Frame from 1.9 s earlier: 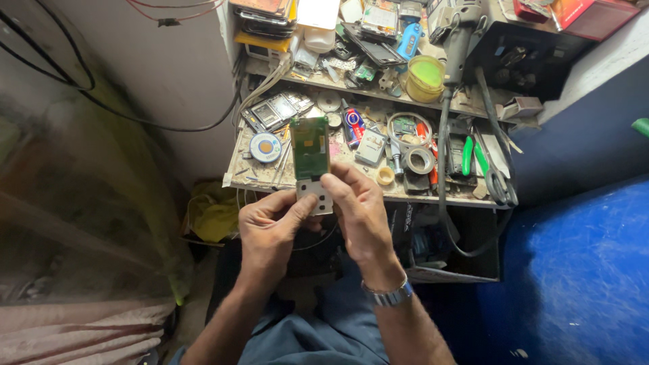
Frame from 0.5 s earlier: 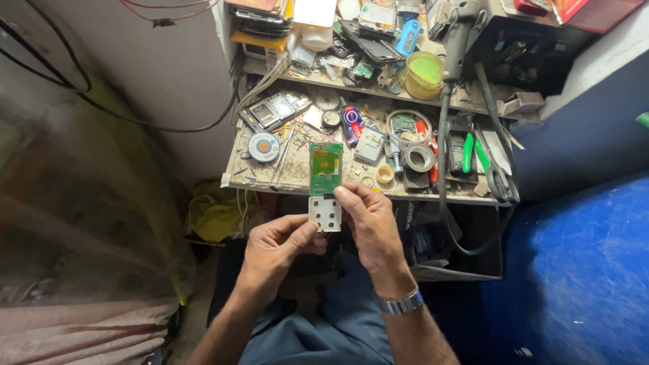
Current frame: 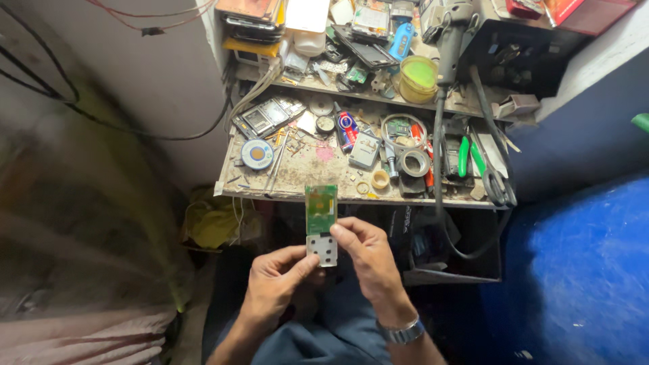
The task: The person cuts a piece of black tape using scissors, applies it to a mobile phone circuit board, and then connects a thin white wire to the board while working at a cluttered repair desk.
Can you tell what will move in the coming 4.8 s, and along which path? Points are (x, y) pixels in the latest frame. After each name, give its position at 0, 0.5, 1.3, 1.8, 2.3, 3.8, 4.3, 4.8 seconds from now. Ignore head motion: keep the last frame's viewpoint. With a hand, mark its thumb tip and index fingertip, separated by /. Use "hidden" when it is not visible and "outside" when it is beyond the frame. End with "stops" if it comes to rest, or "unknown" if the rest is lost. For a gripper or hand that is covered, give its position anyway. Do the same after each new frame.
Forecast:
green phone circuit board with white keypad: (321, 225) (326, 233) (315, 222) (333, 247) (360, 259) (351, 258) (336, 270) (342, 256)
left hand: (314, 259)/(322, 252) (318, 267)/(326, 256) (284, 265)/(288, 251) (320, 239)/(315, 209) (356, 247)/(353, 213) (351, 262)/(350, 230) (326, 256)/(328, 225) (324, 269)/(332, 255)
right hand: (335, 228)/(326, 227) (337, 254)/(330, 249) (323, 241)/(318, 240) (344, 265)/(337, 265) (371, 280)/(364, 279) (371, 304)/(368, 301) (345, 290)/(344, 293) (350, 277)/(346, 278)

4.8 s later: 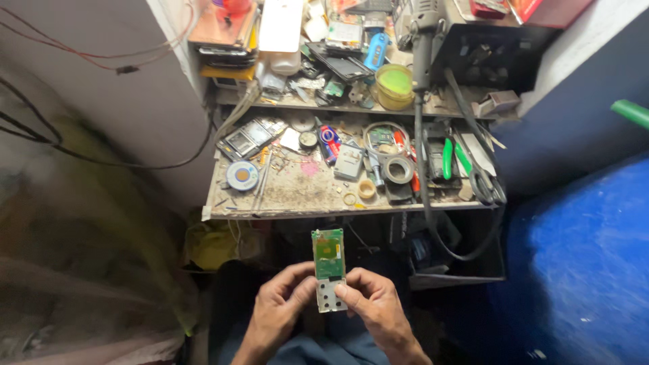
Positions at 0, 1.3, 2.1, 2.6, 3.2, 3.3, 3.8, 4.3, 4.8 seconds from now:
green phone circuit board with white keypad: (330, 270) (301, 267) (294, 272) stops
flat grey phone battery: (348, 162) (348, 162) (348, 162) (348, 162) (348, 162) (352, 163) (382, 132) (391, 140) (386, 147)
left hand: (312, 284)/(320, 269) (293, 294)/(298, 285) (285, 297)/(288, 288) stops
right hand: (339, 290)/(336, 292) (358, 209)/(360, 203) (322, 167)/(329, 165) (316, 153)/(320, 153) (350, 178)/(354, 141) (349, 179)/(354, 140) (387, 125)/(390, 125) (398, 130)/(401, 128) (400, 140)/(412, 132)

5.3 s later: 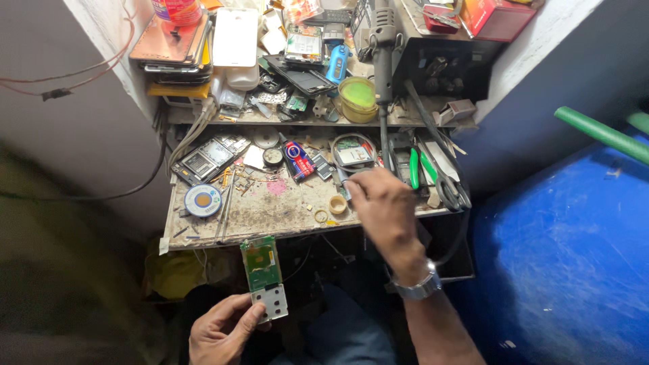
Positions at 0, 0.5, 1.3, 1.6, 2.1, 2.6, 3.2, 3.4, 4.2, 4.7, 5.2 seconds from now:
green phone circuit board with white keypad: (264, 279) (256, 273) (274, 225) stops
small dark metal phone part: hidden hidden (366, 252) (356, 286) (326, 306) (323, 304) hidden hidden hidden hidden hidden
left hand: (259, 309)/(262, 297) (253, 303)/(255, 291) (266, 245)/(254, 242) (268, 252)/(250, 244) (325, 305)/(325, 303) (319, 297)/(323, 301) (290, 332)/(285, 327) outside (282, 342)/(285, 329) (262, 344)/(274, 324) (244, 331)/(239, 350)
right hand: (348, 183)/(354, 180) (335, 173)/(342, 178) (378, 248)/(378, 247) (365, 290)/(359, 276) (334, 308)/(330, 294) (331, 301)/(325, 303) (340, 264)/(341, 262) (333, 256)/(335, 248) (365, 305)/(368, 314) (344, 311)/(336, 303) (337, 295)/(333, 298)

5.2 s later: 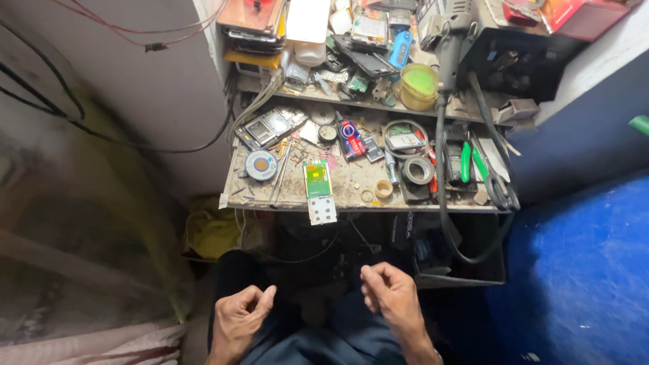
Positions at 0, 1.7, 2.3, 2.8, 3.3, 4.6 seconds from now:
thin black power cord with plug: hidden outside outside (38, 145) (60, 136) (60, 136)

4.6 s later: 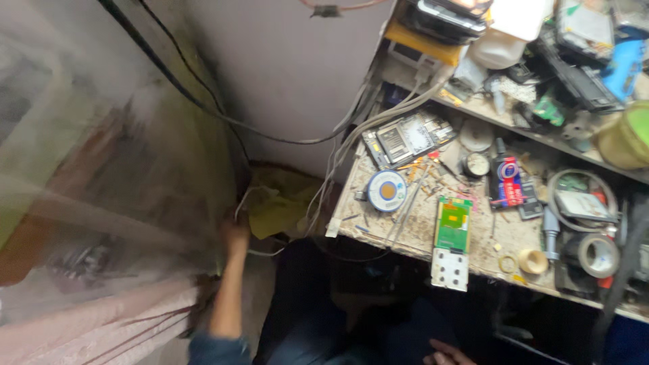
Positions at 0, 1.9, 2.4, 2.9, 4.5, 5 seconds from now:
white power cord with plug: (244, 203) hidden outside outside (164, 181) (164, 181)

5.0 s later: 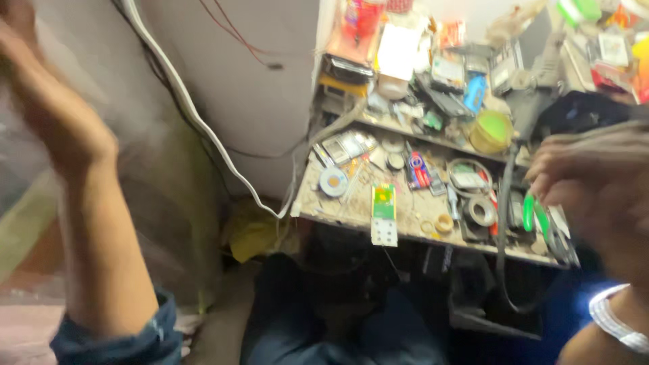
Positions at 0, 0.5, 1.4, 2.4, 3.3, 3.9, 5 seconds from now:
bunch of white test leads: (291, 208) (291, 208) (319, 265) (384, 307) (440, 320) (434, 323) (432, 335)
left hand: (65, 26)/outside (253, 244)/(247, 233) (308, 243)/(313, 246) (270, 226)/(279, 229) (404, 323)/(414, 337) (402, 331)/(411, 340) (398, 285)/(390, 269)
right hand: (498, 188)/(504, 173) (384, 351)/(376, 340) (367, 336)/(372, 315) outside/(469, 351) (481, 352)/(465, 318) (481, 339)/(466, 316) (527, 324)/(518, 309)

